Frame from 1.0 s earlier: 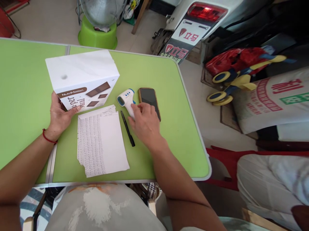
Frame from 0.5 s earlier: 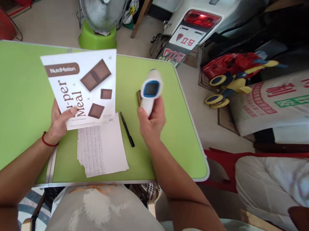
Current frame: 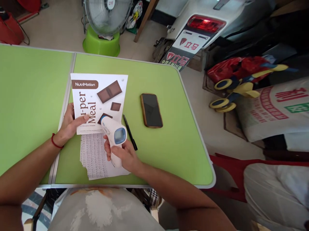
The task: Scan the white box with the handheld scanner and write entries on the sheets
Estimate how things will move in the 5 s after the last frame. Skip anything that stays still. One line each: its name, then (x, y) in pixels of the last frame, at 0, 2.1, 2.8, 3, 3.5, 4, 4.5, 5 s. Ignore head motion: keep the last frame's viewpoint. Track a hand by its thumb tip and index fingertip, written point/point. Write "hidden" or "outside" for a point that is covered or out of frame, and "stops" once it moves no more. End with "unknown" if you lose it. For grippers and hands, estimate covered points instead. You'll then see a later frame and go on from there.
white and blue handheld scanner: (115, 138) (137, 113) (131, 106) (131, 106) stops
right hand: (110, 149)/(107, 144) (130, 122)/(129, 122) (132, 115)/(134, 108) (133, 114)/(134, 109) (131, 125)/(128, 119) (124, 124)/(125, 115) (113, 123)/(112, 121) (113, 124)/(112, 126)

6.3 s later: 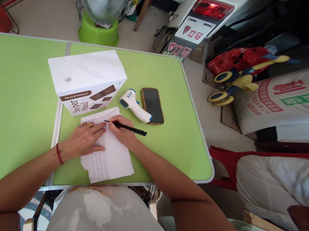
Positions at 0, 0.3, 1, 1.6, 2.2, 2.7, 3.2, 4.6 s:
black pen: (126, 127) (126, 126) (127, 127) (128, 126) (128, 126) (130, 127) (140, 126) (141, 125)
right hand: (111, 124)/(109, 125) (111, 123)/(110, 124) (112, 123)/(110, 124) (112, 122)/(112, 124) (112, 122)/(112, 124) (114, 121)/(113, 124) (125, 115)/(122, 112) (133, 111)/(120, 118)

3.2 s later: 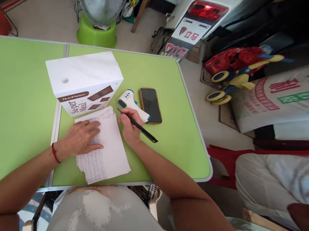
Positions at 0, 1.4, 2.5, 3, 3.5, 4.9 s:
black pen: (138, 126) (139, 125) (139, 124) (139, 122) (139, 122) (128, 128)
left hand: (102, 146)/(97, 133) (98, 144)/(97, 130) (98, 144)/(98, 129) (115, 179)/(108, 159) (113, 185)/(108, 173) (98, 134)/(94, 134)
right hand: (123, 115)/(121, 112) (130, 111)/(119, 118) (130, 112)/(118, 118) (131, 109)/(119, 116) (131, 109)/(119, 115) (112, 122)/(121, 117)

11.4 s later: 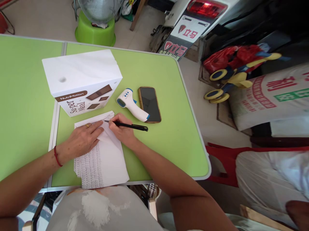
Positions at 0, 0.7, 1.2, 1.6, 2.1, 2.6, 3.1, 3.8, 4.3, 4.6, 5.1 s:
black pen: (127, 125) (127, 124) (127, 125) (127, 124) (128, 124) (127, 124) (127, 124) (127, 124) (126, 124) (129, 132) (120, 134)
left hand: (96, 136)/(101, 131) (96, 136)/(101, 131) (96, 136)/(100, 132) (96, 136)/(100, 131) (95, 136)/(100, 131) (96, 136)/(101, 131) (96, 136)/(101, 131) (92, 137)/(99, 132) (93, 136)/(99, 131) (94, 136)/(100, 130) (103, 148)/(106, 132)
right hand: (110, 122)/(112, 125) (111, 121)/(112, 125) (111, 121)/(112, 125) (111, 121)/(113, 124) (112, 121)/(113, 124) (112, 121)/(113, 124) (112, 121)/(113, 124) (111, 121)/(112, 123) (111, 121)/(112, 124) (115, 122)/(111, 121) (128, 112)/(126, 102)

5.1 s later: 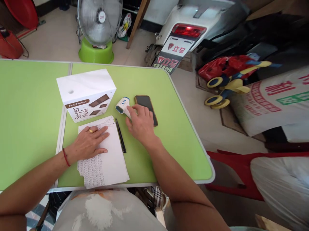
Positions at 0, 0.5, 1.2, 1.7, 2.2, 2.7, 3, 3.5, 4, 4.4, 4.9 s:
white NutriMotion box: (86, 95) (87, 96) (95, 108) (95, 106) (96, 106) (95, 106) (86, 95) (78, 91) (89, 94) stops
white and blue handheld scanner: (125, 108) (131, 107) (108, 141) (109, 139) (108, 140) (108, 139) (127, 114) (126, 111) stops
black pen: (120, 135) (120, 135) (120, 135) (120, 135) (120, 135) (120, 135) (120, 135) (120, 135) (124, 137) (126, 127) (136, 127)
left hand: (106, 150)/(108, 135) (86, 117)/(74, 100) (88, 121)/(83, 113) (89, 121)/(84, 113) (89, 122)/(84, 113) (89, 121)/(83, 113) (85, 117)/(72, 104) (81, 111)/(73, 102) (87, 114)/(78, 104) (93, 130)/(94, 124) (103, 130)/(109, 118)
right hand: (128, 117)/(125, 108) (121, 120)/(126, 109) (104, 148)/(103, 145) (104, 147)/(105, 145) (104, 147)/(106, 146) (104, 148)/(104, 145) (121, 121)/(125, 114) (125, 118)/(130, 112) (122, 129)/(121, 127) (130, 118)/(124, 112) (124, 118)/(120, 117)

